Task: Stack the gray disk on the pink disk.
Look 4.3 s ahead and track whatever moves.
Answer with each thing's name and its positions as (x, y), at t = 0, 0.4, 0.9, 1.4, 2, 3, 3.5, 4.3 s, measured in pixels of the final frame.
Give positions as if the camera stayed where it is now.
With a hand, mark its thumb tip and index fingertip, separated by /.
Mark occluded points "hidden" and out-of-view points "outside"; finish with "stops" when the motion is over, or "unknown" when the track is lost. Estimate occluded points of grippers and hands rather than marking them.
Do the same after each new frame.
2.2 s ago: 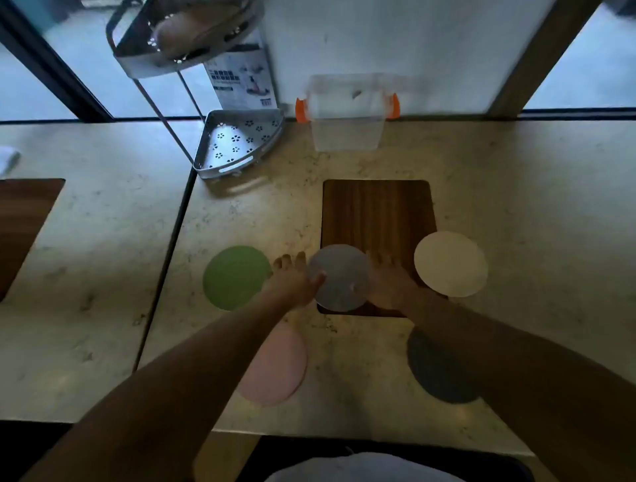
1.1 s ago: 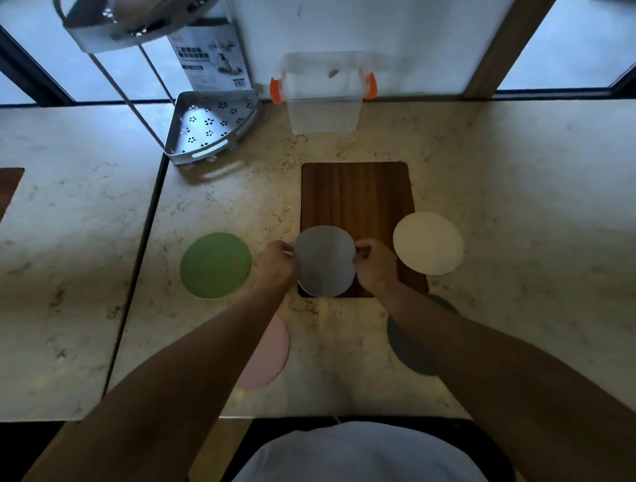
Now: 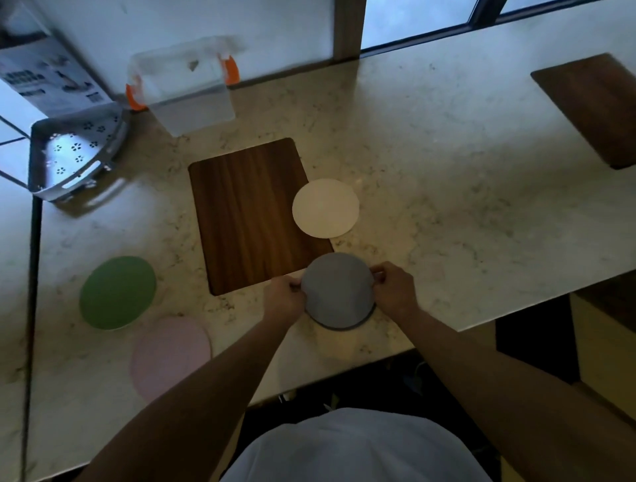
light gray disk: (338, 289) (340, 292) (339, 293) (330, 246) (327, 203) (325, 204) (320, 211) (182, 326)
left hand: (300, 289)/(307, 288) (304, 290)/(306, 302) (307, 289)/(303, 291) (294, 247)/(297, 244) (294, 205)/(293, 203) (295, 210)/(295, 208) (288, 217)/(286, 211) (145, 342)/(149, 341)
right hand: (370, 280)/(370, 274) (373, 281)/(375, 283) (370, 274)/(372, 276) (358, 227)/(358, 227) (354, 184)/(353, 184) (351, 189)/(351, 194) (342, 194)/(343, 198) (212, 298)/(212, 295)

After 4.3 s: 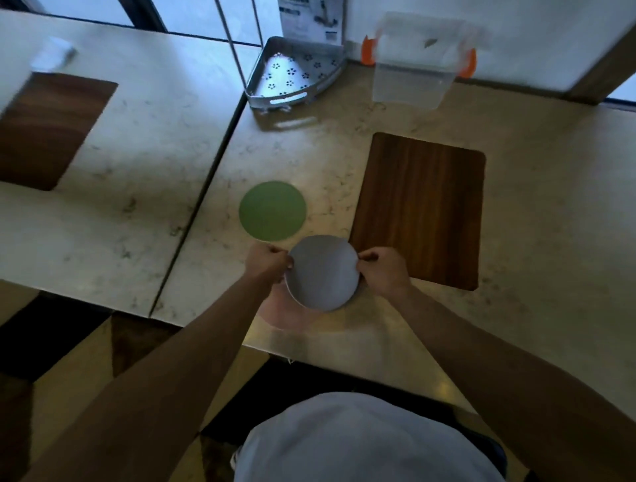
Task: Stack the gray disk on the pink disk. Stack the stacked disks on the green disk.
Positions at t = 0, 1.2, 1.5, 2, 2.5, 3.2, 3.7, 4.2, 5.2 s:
light gray disk: (322, 272) (288, 289) (290, 292) (289, 291) (280, 279) (265, 209) stops
plain pink disk: (285, 310) (285, 310) hidden hidden hidden (249, 229) (247, 220) hidden hidden
left hand: (289, 267)/(289, 267) (258, 285)/(251, 291) (258, 281)/(254, 286) (263, 282)/(253, 280) (255, 270)/(251, 275) (235, 204)/(241, 201) (238, 199)/(245, 195) (240, 201)/(241, 201) (244, 201)/(235, 204)
right hand: (355, 263)/(354, 260) (326, 281)/(324, 285) (330, 283)/(330, 295) (320, 283)/(326, 293) (311, 268)/(314, 272) (291, 194)/(295, 197) (297, 191)/(300, 194) (297, 193)/(300, 199) (292, 194)/(298, 205)

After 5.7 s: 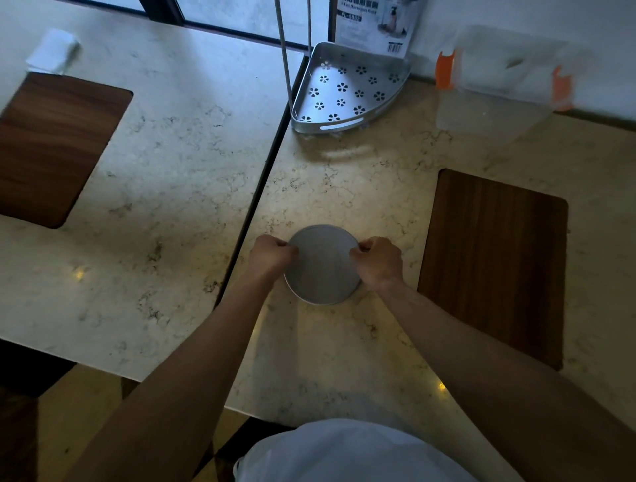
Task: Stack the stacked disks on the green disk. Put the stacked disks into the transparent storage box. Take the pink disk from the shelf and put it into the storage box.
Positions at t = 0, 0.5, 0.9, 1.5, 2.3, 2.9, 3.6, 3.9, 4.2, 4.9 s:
light gray disk: (323, 264) (337, 263) (388, 255) (470, 183) (530, 31) (499, 66) (488, 77) (491, 75) (479, 84) (479, 84)
left hand: (296, 250)/(294, 253) (312, 251)/(310, 249) (367, 241)/(367, 237) (469, 147)/(459, 152) outside (481, 41)/(479, 38) (473, 41)/(472, 42) (477, 43)/(474, 42) (489, 33)/(483, 30) outside
right hand: (355, 249)/(353, 255) (378, 254)/(373, 259) (440, 250)/(434, 255) (539, 159)/(534, 162) outside (556, 47)/(555, 39) (545, 55)/(545, 54) (550, 51)/(552, 48) (547, 47)/(551, 30) outside

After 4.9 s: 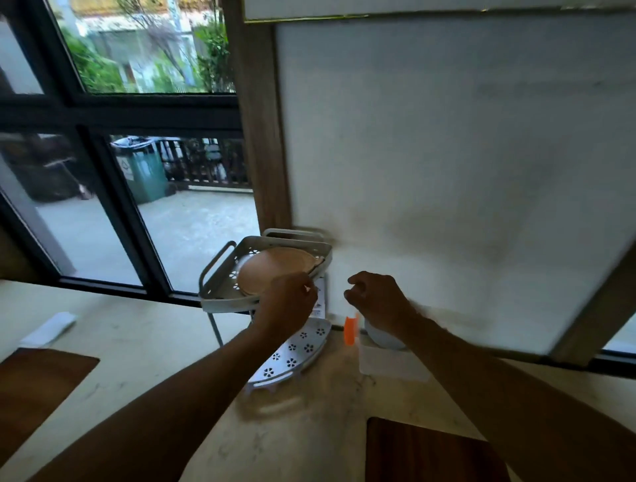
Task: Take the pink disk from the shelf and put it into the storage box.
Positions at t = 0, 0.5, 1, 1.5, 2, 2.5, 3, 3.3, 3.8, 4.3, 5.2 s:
pink lettered disk with hanging tab: (274, 268) (274, 268) (278, 265) (278, 239) (326, 283) (389, 323) (395, 336) (397, 326) (406, 304) (399, 317) (394, 323)
left hand: (313, 285)/(312, 287) (286, 283)/(282, 274) (289, 283)/(289, 284) (288, 271)/(284, 258) (293, 250)/(293, 219) (351, 298)/(352, 298) (372, 300)/(373, 301) (372, 298)/(373, 299) (381, 283)/(380, 284) (372, 300)/(374, 303) (373, 305)/(374, 304)
right hand: (345, 289)/(349, 280) (327, 266)/(327, 272) (321, 253)/(326, 266) (293, 212)/(294, 215) (336, 220)/(339, 226) (406, 264)/(408, 269) (438, 310)/(437, 294) (443, 319)/(441, 314) (441, 293)/(436, 290) (427, 308)/(423, 304) (419, 314)/(419, 306)

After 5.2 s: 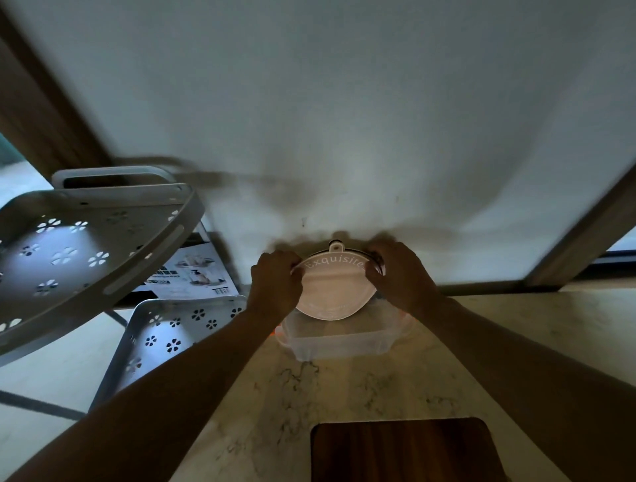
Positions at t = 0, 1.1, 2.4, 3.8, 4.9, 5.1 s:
left hand: (300, 266)/(302, 265) (305, 265)/(308, 255) (308, 276)/(311, 266) (308, 279)/(307, 268) (307, 274)/(308, 268) (306, 271)/(305, 266)

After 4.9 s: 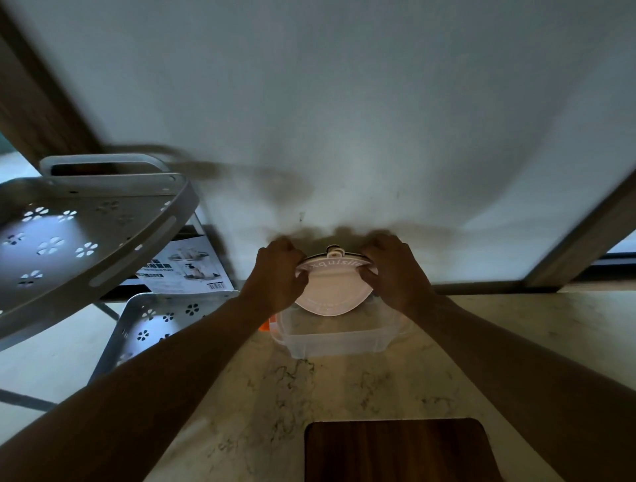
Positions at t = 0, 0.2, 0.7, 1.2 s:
left hand: (304, 270)/(305, 264) (303, 267)/(302, 262) (302, 266)/(300, 259) (302, 279)/(292, 255)
right hand: (363, 269)/(363, 258) (362, 267)/(361, 256) (363, 266)/(365, 254) (367, 282)/(376, 251)

